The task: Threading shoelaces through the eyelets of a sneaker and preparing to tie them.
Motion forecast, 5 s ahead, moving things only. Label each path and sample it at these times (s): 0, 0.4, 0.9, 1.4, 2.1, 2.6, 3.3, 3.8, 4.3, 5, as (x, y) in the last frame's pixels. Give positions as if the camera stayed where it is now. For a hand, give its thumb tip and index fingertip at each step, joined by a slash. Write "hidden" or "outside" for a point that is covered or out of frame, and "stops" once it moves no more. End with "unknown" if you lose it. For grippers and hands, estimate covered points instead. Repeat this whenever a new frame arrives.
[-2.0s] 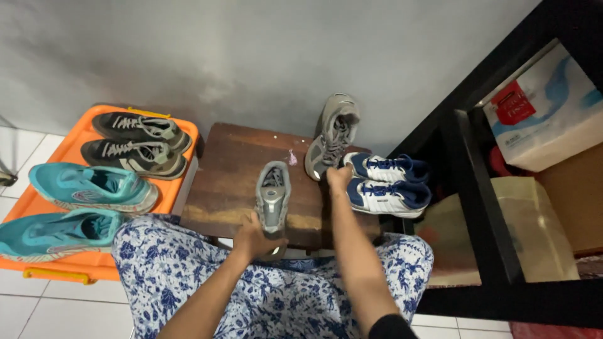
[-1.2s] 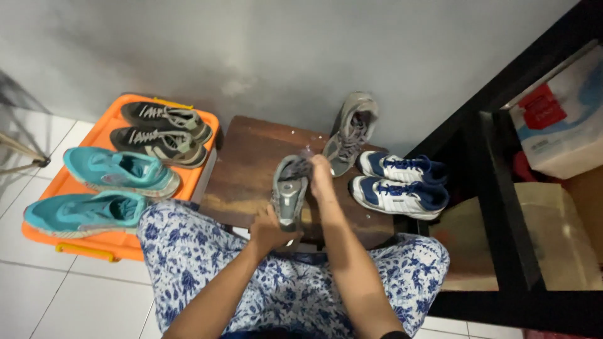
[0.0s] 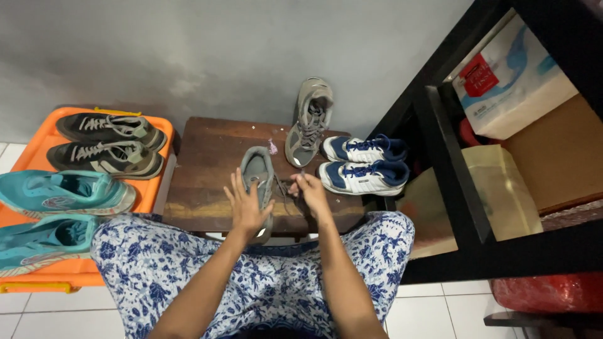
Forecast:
gray shoelace: (285, 188) (282, 191) (282, 191) (279, 195) (283, 190) (304, 200) (296, 192) stops
left hand: (273, 200)/(257, 181) (272, 204)/(274, 200) (257, 196)/(256, 205) (266, 190)/(270, 190) (254, 184)/(252, 186) (264, 193)/(262, 191) (256, 209)/(262, 204) (261, 216)/(262, 207) stops
right hand: (299, 176)/(292, 176) (270, 213)/(270, 213) (299, 185)/(297, 189) (284, 200)/(282, 202) (315, 186)/(311, 188) (269, 198)/(269, 195) (275, 208)/(277, 208) stops

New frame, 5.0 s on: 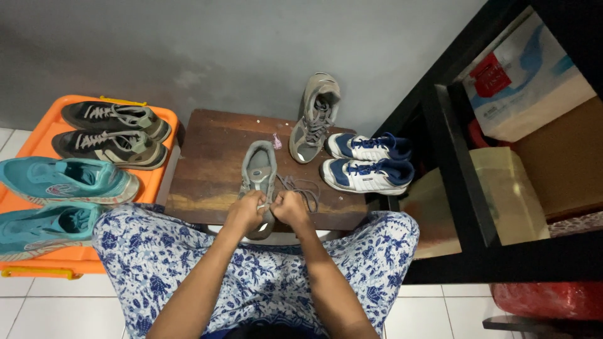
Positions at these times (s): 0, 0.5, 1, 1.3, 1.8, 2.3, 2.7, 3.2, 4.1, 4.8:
gray shoelace: (299, 188) (299, 189) (299, 189) (299, 189) (300, 188) (300, 188) (299, 190) (290, 187) (297, 174) (296, 183)
left hand: (264, 209)/(263, 204) (263, 209)/(262, 203) (255, 201)/(261, 201) (260, 202)/(262, 202) (262, 200)/(259, 198) (255, 194)/(251, 192) (257, 192)/(255, 189) (260, 195)/(261, 189) (260, 197)/(261, 181) (278, 199)/(271, 174)
right hand: (276, 205)/(278, 207) (274, 203)/(277, 206) (275, 202)/(276, 206) (271, 204)/(275, 207) (266, 200)/(273, 203) (269, 201)/(274, 203) (269, 203)/(274, 203) (301, 193)/(308, 181) (326, 162)/(332, 159) (327, 163)/(308, 164)

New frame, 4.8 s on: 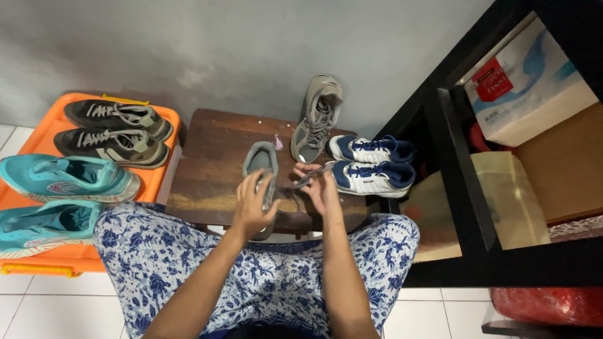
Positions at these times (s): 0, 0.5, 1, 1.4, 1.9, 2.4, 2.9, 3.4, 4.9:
gray shoelace: (298, 184) (299, 188) (286, 181) (293, 182) (294, 183) (292, 192) (284, 195) (278, 194) (257, 193)
left hand: (279, 199)/(273, 175) (291, 204)/(286, 186) (250, 177)/(251, 177) (250, 176)/(244, 172) (265, 187)/(259, 181) (271, 194)/(278, 187) (260, 187)/(263, 184) (272, 201)/(275, 200) (210, 162)/(220, 165)
right hand: (329, 165)/(310, 165) (333, 166)/(288, 168) (309, 165)/(306, 165) (338, 163)/(317, 168) (347, 166)/(321, 167) (323, 171)/(320, 175) (314, 189)/(313, 192) (285, 190)/(278, 188) (291, 208)/(281, 212)

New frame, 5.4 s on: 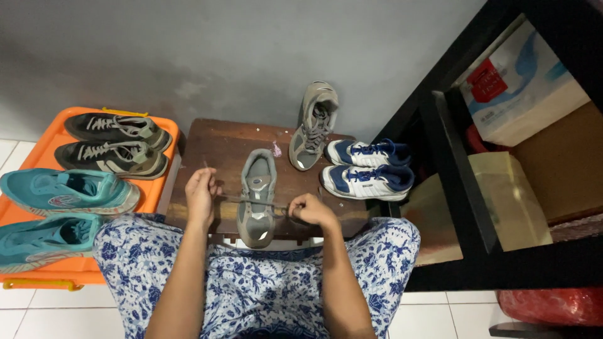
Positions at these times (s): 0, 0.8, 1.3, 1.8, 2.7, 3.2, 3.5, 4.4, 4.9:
gray shoelace: (257, 202) (250, 212) (250, 213) (252, 213) (287, 212) (289, 212) (291, 214) (257, 202) (258, 199)
left hand: (207, 169)/(214, 170) (239, 215)/(237, 222) (240, 218)/(240, 217) (242, 217)/(238, 218) (246, 214)/(243, 217) (250, 205)/(244, 208) (245, 207)/(242, 209) (254, 200)/(253, 200) (256, 201)/(255, 200)
right hand: (297, 212)/(290, 216) (261, 219)/(253, 212) (260, 216)/(252, 210) (260, 215)/(251, 208) (253, 213)/(252, 215) (253, 211)/(256, 214) (259, 209)/(259, 205) (263, 204)/(262, 200) (261, 203)/(263, 202)

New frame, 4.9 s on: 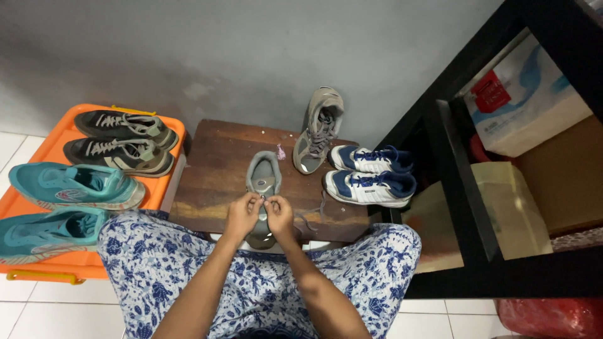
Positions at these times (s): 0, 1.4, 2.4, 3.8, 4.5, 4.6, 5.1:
left hand: (260, 202)/(260, 201) (262, 204)/(262, 200) (263, 201)/(263, 198) (262, 181)/(263, 183) (261, 202)/(260, 203) (262, 204)/(261, 205) (266, 213)/(261, 206)
right hand: (265, 204)/(267, 203) (264, 203)/(266, 206) (266, 206)/(266, 207) (256, 213)/(262, 207) (260, 211)/(264, 210) (263, 209)/(266, 212) (263, 207)/(267, 214)

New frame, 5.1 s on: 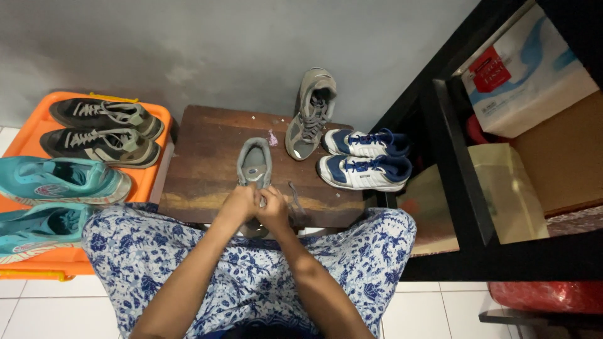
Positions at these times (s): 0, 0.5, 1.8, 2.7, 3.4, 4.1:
gray shoelace: (261, 198) (259, 190) (248, 186) (259, 193) (257, 195) (260, 198)
left hand: (258, 202)/(254, 195) (261, 185)/(255, 174) (238, 170)/(240, 181) (257, 197)/(254, 197) (254, 198)/(253, 197) (259, 193)/(257, 201)
right hand: (254, 196)/(259, 203) (255, 197)/(257, 195) (257, 197)/(259, 195) (261, 198)/(259, 197) (258, 201)/(259, 197) (246, 213)/(261, 199)

